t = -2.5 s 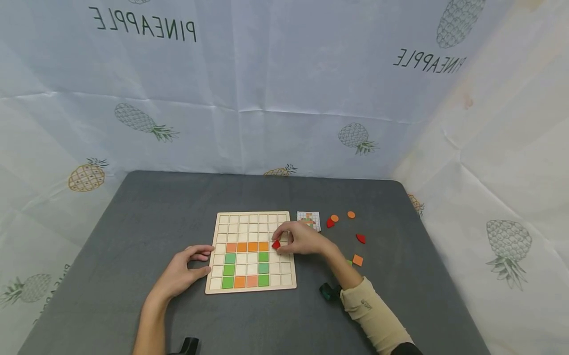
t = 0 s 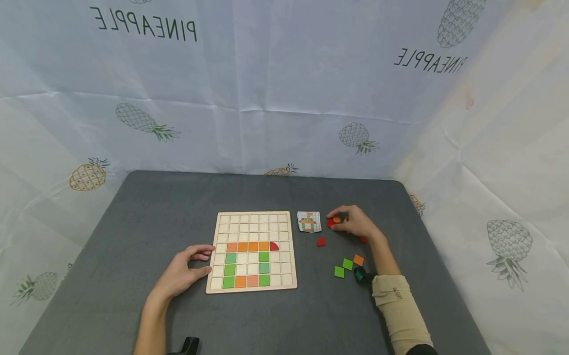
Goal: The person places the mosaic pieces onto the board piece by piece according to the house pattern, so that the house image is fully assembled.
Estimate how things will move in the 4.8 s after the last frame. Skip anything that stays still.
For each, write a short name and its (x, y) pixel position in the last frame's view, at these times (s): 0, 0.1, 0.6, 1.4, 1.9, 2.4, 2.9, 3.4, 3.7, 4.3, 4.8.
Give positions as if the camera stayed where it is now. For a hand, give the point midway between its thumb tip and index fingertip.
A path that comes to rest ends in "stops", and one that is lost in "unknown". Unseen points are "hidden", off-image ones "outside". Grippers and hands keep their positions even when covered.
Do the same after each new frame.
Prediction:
red quarter-circle tile: (331, 223) (331, 223) (328, 224) (316, 215) (287, 219) (257, 225) (234, 236) (222, 244) stops
right hand: (331, 225) (331, 225) (330, 227) (315, 220) (286, 225) (256, 231) (230, 242) (219, 250) (217, 252) (217, 248) (231, 237)

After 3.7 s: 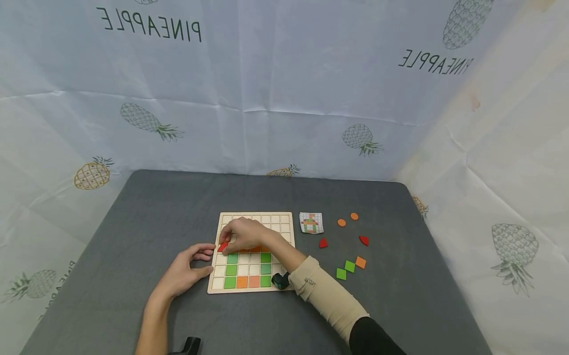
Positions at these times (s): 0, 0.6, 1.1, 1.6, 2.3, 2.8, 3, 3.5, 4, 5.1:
red quarter-circle tile: (324, 244) (324, 244) (324, 244) (324, 244) (324, 244) (324, 244) (324, 243) (324, 243) (322, 242) (283, 221)
right hand: (219, 252) (219, 248) (233, 237) (271, 217) (313, 221) (321, 236) (323, 243) (324, 247) (325, 247) (282, 224)

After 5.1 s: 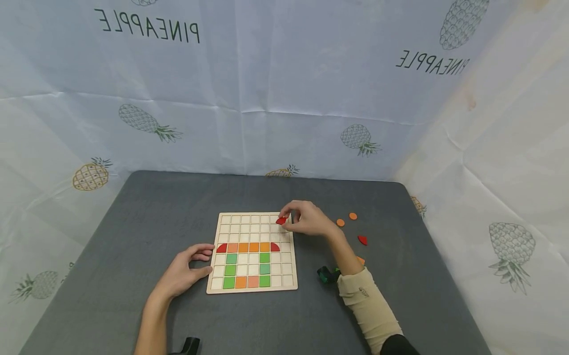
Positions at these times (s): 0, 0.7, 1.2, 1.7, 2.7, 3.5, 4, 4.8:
red quarter-circle tile: (282, 221) (246, 230) (235, 238) stops
right hand: (281, 224) (245, 235) (232, 243) (231, 241) (246, 229) (282, 215) (314, 223) (337, 263)

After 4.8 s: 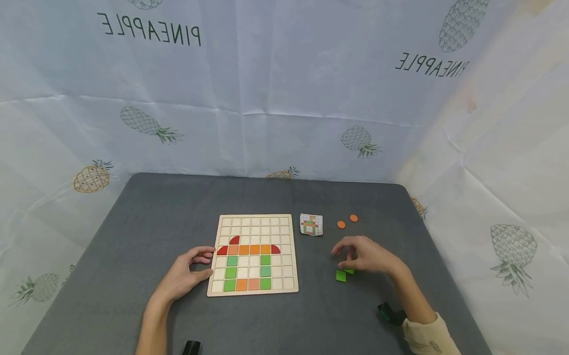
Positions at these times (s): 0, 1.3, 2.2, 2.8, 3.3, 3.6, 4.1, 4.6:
green square tile: (340, 276) (336, 265) (272, 232) (246, 238) stops
right hand: (338, 265) (337, 270) (270, 237) (241, 243) (241, 244) (244, 243) (276, 242) (322, 260)

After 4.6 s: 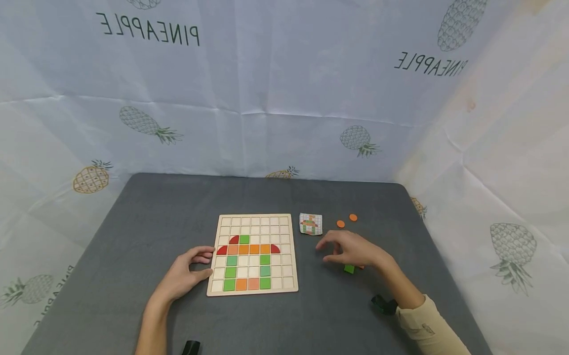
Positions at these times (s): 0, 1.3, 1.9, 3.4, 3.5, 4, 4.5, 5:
green square tile: (349, 268) (341, 260) (301, 239) (255, 239) stops
right hand: (321, 259) (339, 264) (298, 245) (258, 243) (257, 244) (277, 238) (324, 237) (360, 243)

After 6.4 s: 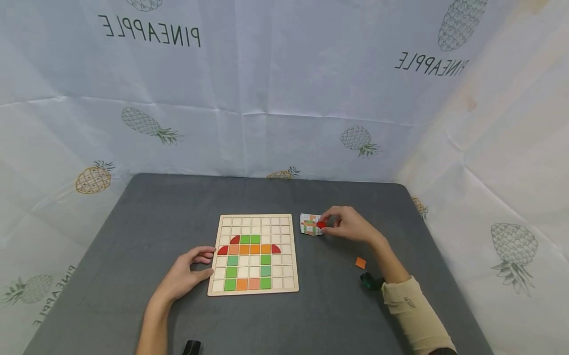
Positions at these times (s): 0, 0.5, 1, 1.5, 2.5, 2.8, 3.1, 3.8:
red quarter-circle tile: (322, 225) (285, 230) (269, 239) stops
right hand: (321, 230) (284, 235) (268, 243) (266, 240) (261, 239) (262, 239) (264, 243) (308, 245)

